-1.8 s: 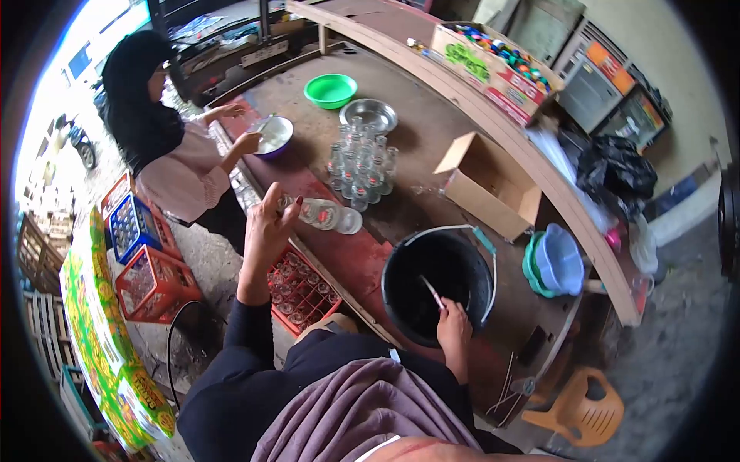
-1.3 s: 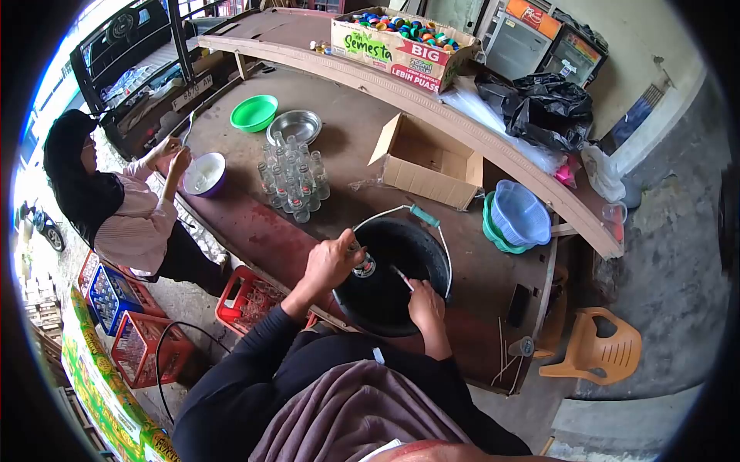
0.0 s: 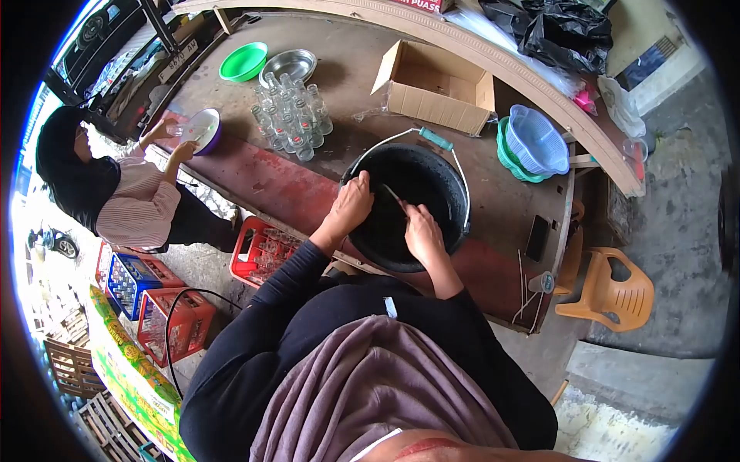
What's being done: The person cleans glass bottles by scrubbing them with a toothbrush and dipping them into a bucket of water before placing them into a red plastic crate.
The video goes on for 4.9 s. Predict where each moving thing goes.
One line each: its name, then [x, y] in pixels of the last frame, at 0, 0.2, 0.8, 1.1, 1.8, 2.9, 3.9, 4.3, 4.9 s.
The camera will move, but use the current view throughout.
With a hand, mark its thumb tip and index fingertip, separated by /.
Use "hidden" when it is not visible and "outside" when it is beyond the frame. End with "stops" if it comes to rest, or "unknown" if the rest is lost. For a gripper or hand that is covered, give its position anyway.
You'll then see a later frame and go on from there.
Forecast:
pink and white toothbrush: [398, 200] [393, 199] [402, 208] [405, 209] [401, 207] [421, 195] [410, 203] [412, 201] [425, 169]
clear glass bottle: [368, 193] [372, 194] [379, 202] [389, 204] [378, 203] [377, 190] [357, 195] [378, 186] [416, 193]
left hand: [369, 192]/[368, 181] [371, 195]/[372, 183] [377, 205]/[374, 191] [381, 203]/[387, 192] [375, 210]/[374, 203] [366, 193]/[368, 179] [349, 182]/[340, 181] [373, 180]/[373, 162] [420, 196]/[427, 172]
right hand: [410, 216]/[406, 201] [407, 212]/[400, 200] [415, 219]/[412, 212] [412, 219]/[412, 210] [413, 221]/[410, 210] [429, 211]/[427, 197] [424, 218]/[417, 204] [424, 215]/[419, 203] [400, 201]/[411, 186]

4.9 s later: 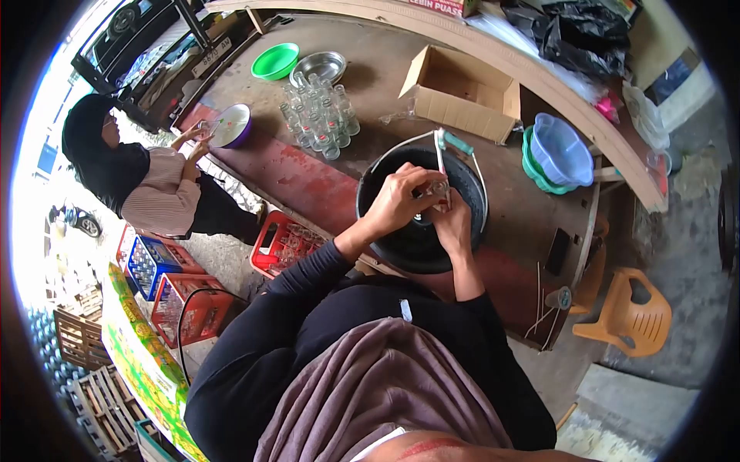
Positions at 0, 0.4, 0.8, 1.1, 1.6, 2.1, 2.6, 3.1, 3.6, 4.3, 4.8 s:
pink and white toothbrush: [443, 171] [491, 157] [436, 190] [438, 203] [429, 204] [416, 201] [429, 211] [415, 199] [433, 208] [430, 201] [437, 205]
clear glass bottle: [431, 193] [442, 196] [401, 199] [386, 195] [388, 196] [379, 201] [382, 196] [379, 193] [381, 202] [400, 199] [386, 195]
left hand: [436, 197]/[443, 172] [410, 227]/[410, 180] [370, 211]/[369, 184] [369, 205]/[367, 178] [379, 202]/[373, 178] [362, 211]/[367, 189] [377, 203]/[367, 179] [367, 207]/[366, 181] [367, 215]/[375, 192] [396, 213]/[392, 192] [383, 205]/[375, 178]
right hand: [417, 201]/[429, 188] [459, 183]/[458, 173] [432, 201]/[431, 204] [444, 222]/[446, 208] [438, 220]/[437, 208] [430, 219]/[427, 203] [439, 224]/[435, 209] [429, 218]/[424, 198] [447, 221]/[442, 207] [439, 219]/[436, 202] [445, 223]/[444, 205]

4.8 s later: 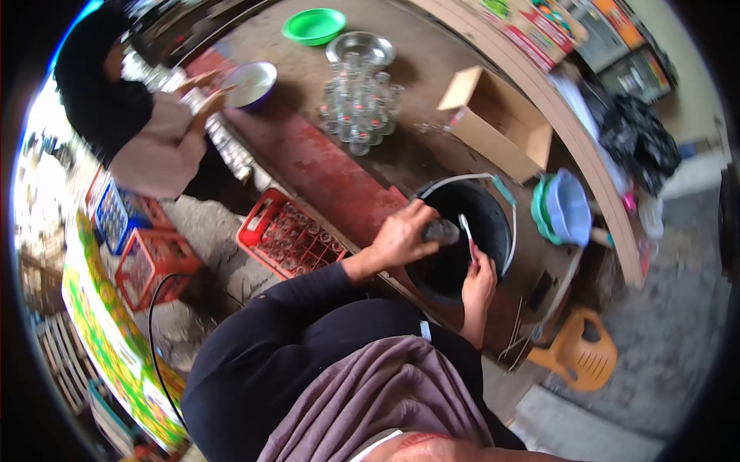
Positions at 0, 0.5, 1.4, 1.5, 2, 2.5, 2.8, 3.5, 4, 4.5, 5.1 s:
pink and white toothbrush: [471, 243] [462, 237] [460, 239] [459, 239] [464, 246] [449, 234] [458, 240] [474, 244] [429, 242] [471, 242] [491, 229]
clear glass bottle: [441, 232] [432, 217] [451, 207] [453, 206] [440, 206] [430, 213] [425, 221] [435, 231] [427, 217] [414, 221] [440, 230]
left hand: [435, 240]/[435, 213] [421, 225]/[422, 199] [448, 217]/[465, 191] [455, 217]/[465, 189] [444, 197]/[429, 174] [406, 206]/[389, 189] [401, 231]/[393, 203] [397, 249]/[414, 241] [399, 217]/[387, 206] [380, 204]/[399, 216] [409, 240]/[411, 238]
right hand: [473, 261]/[476, 245] [465, 256]/[469, 245] [462, 252]/[464, 246] [459, 254]/[461, 245] [460, 262]/[468, 249] [451, 264]/[459, 243] [459, 266]/[467, 248] [475, 265]/[480, 250] [441, 271]/[446, 250] [472, 265]/[479, 248] [476, 244]/[484, 237]

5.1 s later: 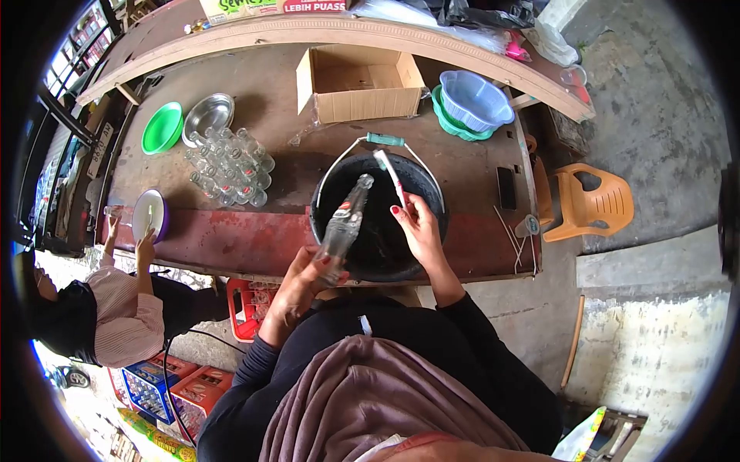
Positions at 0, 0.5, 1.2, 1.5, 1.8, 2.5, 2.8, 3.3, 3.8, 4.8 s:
pink and white toothbrush: [397, 182] [433, 147] [382, 215] [378, 209] [377, 208] [387, 209] [386, 212] [377, 220] [364, 218] [389, 212]
clear glass bottle: [345, 224] [393, 205] [344, 208] [342, 205] [323, 212] [343, 221] [336, 196] [350, 184] [353, 185] [360, 225]
left hand: [321, 255]/[329, 249] [377, 246]/[367, 212] [356, 209]/[348, 205] [344, 200]/[340, 195] [317, 214]/[317, 201] [353, 223]/[347, 208] [337, 183]/[329, 181] [361, 160]/[341, 162] [365, 161]/[342, 162] [353, 238]/[348, 221]
right hand: [393, 206]/[398, 193] [408, 175]/[402, 167] [393, 221]/[391, 210] [393, 227]/[385, 211] [394, 225]/[385, 206] [394, 218]/[387, 205] [396, 224]/[389, 210] [401, 227]/[388, 222] [391, 223]/[375, 219] [403, 217]/[396, 206]

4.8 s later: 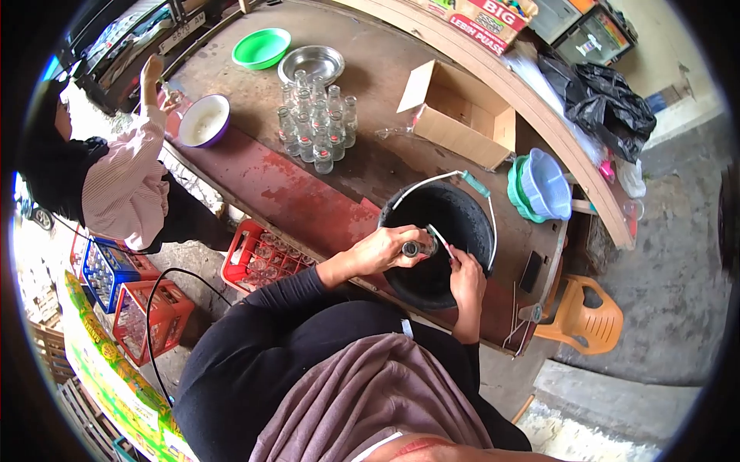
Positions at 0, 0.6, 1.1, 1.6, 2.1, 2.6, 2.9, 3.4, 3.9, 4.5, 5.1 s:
pink and white toothbrush: [445, 246] [436, 249] [437, 252] [435, 253] [428, 251] [430, 261] [436, 265] [437, 267] [421, 263] [434, 259] [449, 240]
clear glass bottle: [422, 245] [241, 144] [271, 127] stops
clear glass bottle: hidden hidden hidden hidden [297, 303] [297, 303] [297, 303] [303, 307] [286, 295] [325, 203] [417, 223]
left hand: [420, 256]/[424, 239] [234, 126]/[230, 128] [276, 106]/[268, 107] [273, 112]/[259, 95] [220, 225]/[215, 219] [278, 287]/[277, 287] [298, 299]/[293, 300] [304, 302]/[305, 303] [279, 294]/[279, 297] [275, 197]/[280, 188] [415, 213]/[416, 205]
right hand: [455, 257]/[454, 244] [447, 264]/[447, 251] [444, 264]/[446, 252] [442, 264]/[444, 253] [436, 267]/[436, 255] [435, 271]/[432, 259] [439, 274]/[435, 262] [439, 275]/[436, 265] [428, 272]/[426, 262] [450, 262]/[443, 251] [455, 254]/[456, 245]

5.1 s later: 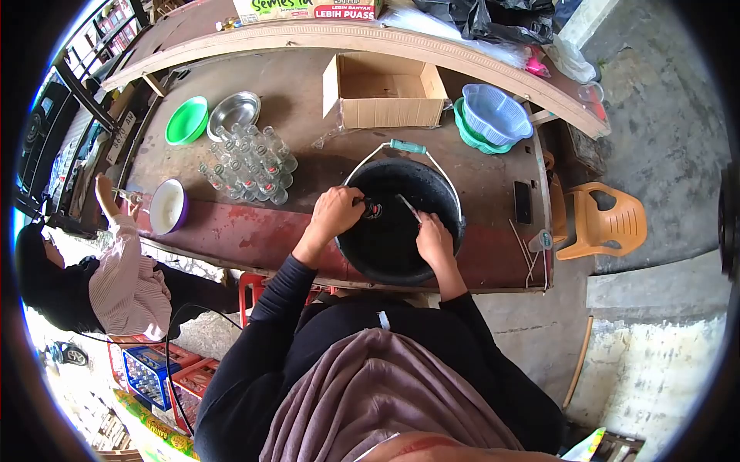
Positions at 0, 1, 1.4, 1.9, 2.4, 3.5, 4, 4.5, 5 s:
pink and white toothbrush: [413, 210] [406, 215] [397, 214] [403, 216] [396, 216] [410, 221] [391, 218] [402, 223] [397, 223]
left hand: [361, 201]/[360, 193] [369, 214]/[366, 200] [369, 214]/[371, 200] [367, 215]/[368, 199] [367, 218]/[366, 207] [372, 215]/[370, 202] [361, 214]/[370, 203] [363, 208]/[365, 201] [369, 218]/[366, 210]
right hand: [424, 221]/[422, 211] [412, 228]/[408, 211] [407, 230]/[403, 211] [413, 233]/[409, 217] [410, 233]/[403, 215] [419, 235]/[415, 219] [406, 237]/[401, 219] [414, 239]/[408, 223] [410, 236]/[402, 219]

